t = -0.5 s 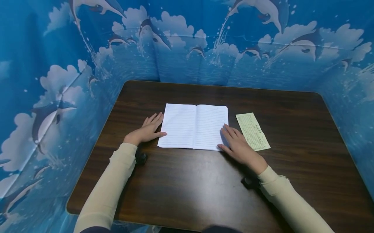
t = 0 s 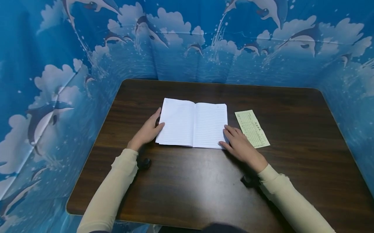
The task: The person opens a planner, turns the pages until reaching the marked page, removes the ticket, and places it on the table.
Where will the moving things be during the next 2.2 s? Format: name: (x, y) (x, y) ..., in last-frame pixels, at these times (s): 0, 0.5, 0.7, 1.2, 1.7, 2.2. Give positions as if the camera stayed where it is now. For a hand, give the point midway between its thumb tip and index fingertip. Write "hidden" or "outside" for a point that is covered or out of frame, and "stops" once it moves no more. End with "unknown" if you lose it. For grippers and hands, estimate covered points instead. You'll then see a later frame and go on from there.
white lined notebook planner: (193, 124) (199, 122) (206, 122) (213, 122) (213, 125) (212, 126)
left hand: (159, 115) (177, 102) (190, 101) (217, 110) (224, 123) unknown
right hand: (217, 136) (218, 136) (218, 136) (221, 136) (247, 129) (243, 131)

